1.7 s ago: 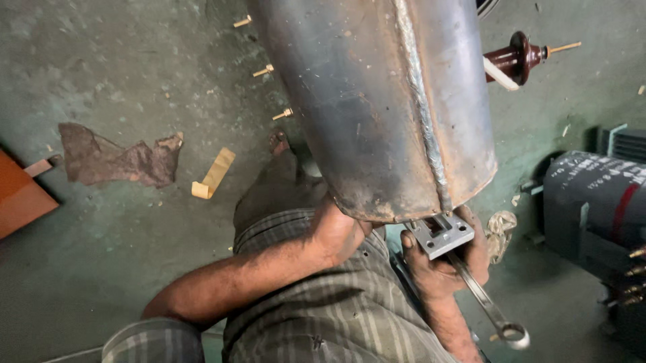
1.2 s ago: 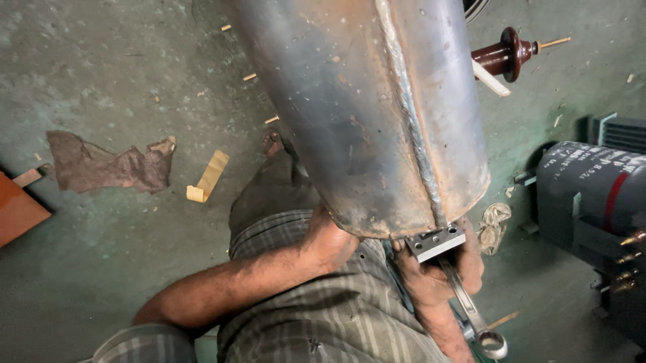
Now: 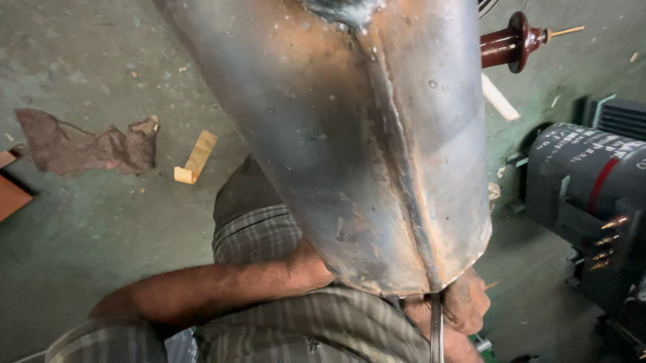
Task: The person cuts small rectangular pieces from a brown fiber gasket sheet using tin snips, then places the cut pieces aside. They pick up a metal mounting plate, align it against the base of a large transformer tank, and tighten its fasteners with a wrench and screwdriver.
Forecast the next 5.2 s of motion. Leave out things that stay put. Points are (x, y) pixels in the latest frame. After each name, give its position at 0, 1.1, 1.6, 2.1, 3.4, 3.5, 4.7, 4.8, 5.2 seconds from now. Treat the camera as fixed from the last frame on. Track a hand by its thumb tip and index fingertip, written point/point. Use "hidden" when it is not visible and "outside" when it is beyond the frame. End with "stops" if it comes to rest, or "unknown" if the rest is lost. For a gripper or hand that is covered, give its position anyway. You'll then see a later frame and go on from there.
slotted silver metal mounting plate: hidden (429, 255) (370, 240) (353, 301) (379, 285) (380, 283) (421, 249) (422, 251) (430, 254)
steel ring wrench: (437, 328) (421, 294) (408, 299) (453, 247) (456, 252) (456, 253) (428, 293) (425, 294) (428, 289)
left hand: (366, 252)/(369, 235) (381, 232)/(387, 220) (373, 210)/(376, 202) (386, 268)/(400, 248) (392, 246)/(411, 241) (393, 244)/(409, 239) (353, 194)/(381, 189) (351, 194)/(378, 188) (354, 200)/(377, 194)
right hand: (421, 266)/(437, 255) (385, 254)/(440, 233) (400, 298)/(441, 252) (451, 245)/(459, 236) (459, 249)/(467, 254) (460, 248)/(466, 251) (389, 242)/(425, 225) (387, 243)/(423, 231) (392, 240)/(428, 233)

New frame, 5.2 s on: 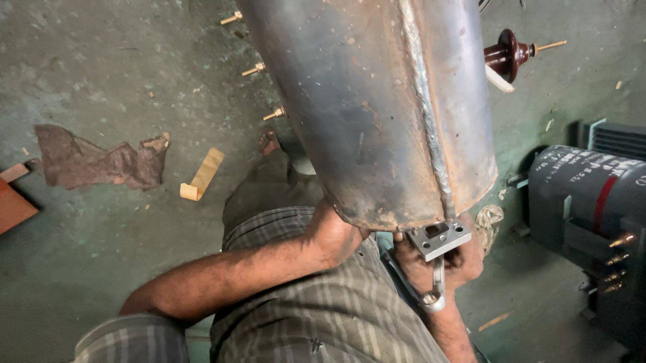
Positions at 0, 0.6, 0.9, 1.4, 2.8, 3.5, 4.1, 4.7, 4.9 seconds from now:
slotted silver metal mounting plate: (438, 235) (436, 237) (437, 237) (441, 248) hidden (422, 239) (428, 271) (417, 261) (401, 259)
steel ring wrench: (438, 270) (438, 265) (428, 269) (418, 281) (401, 303) (393, 258) (442, 258) (427, 254) (429, 241)
left hand: (362, 185)/(383, 182) (370, 194)/(382, 180) (366, 199)/(376, 184) (375, 224)/(380, 210) (367, 227)/(377, 213) (393, 198)/(401, 200) (379, 266)/(360, 271) (373, 257)/(375, 242) (357, 269)/(360, 249)
right hand: (400, 222)/(435, 216) (398, 228)/(436, 219) (401, 228)/(443, 203) (405, 245)/(443, 228) (403, 269)/(460, 236) (390, 212)/(432, 215) (440, 256)/(406, 255) (429, 253)/(389, 257) (429, 243)/(389, 241)

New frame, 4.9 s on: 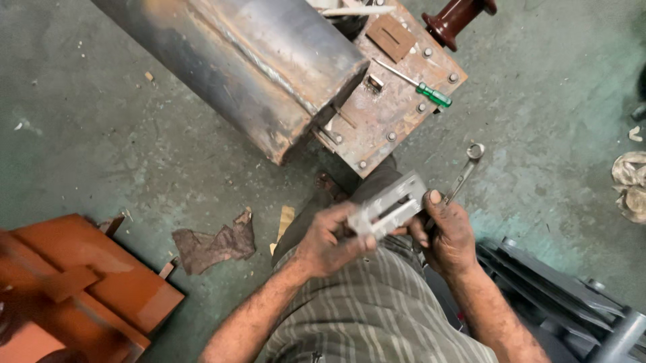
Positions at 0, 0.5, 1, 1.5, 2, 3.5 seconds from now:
slotted silver metal mounting plate: (389, 208) (340, 219) (373, 159) (377, 128) (358, 115) (352, 148)
steel ring wrench: (450, 194) (376, 122) (380, 108) stops
brown rectangular fiber gasket: (391, 37) (391, 37) (391, 37) (380, 44) (423, 53) (358, 244)
left hand: (368, 240)/(370, 223) (349, 234)/(343, 220) (367, 184)/(367, 174) (378, 149)/(371, 144) (373, 129)/(349, 113) (372, 309)/(366, 302)
right hand: (439, 192)/(405, 208) (369, 120)/(375, 109) (396, 69)/(404, 45) (376, 56)/(389, 31) (409, 54)/(407, 49) (360, 246)/(347, 237)

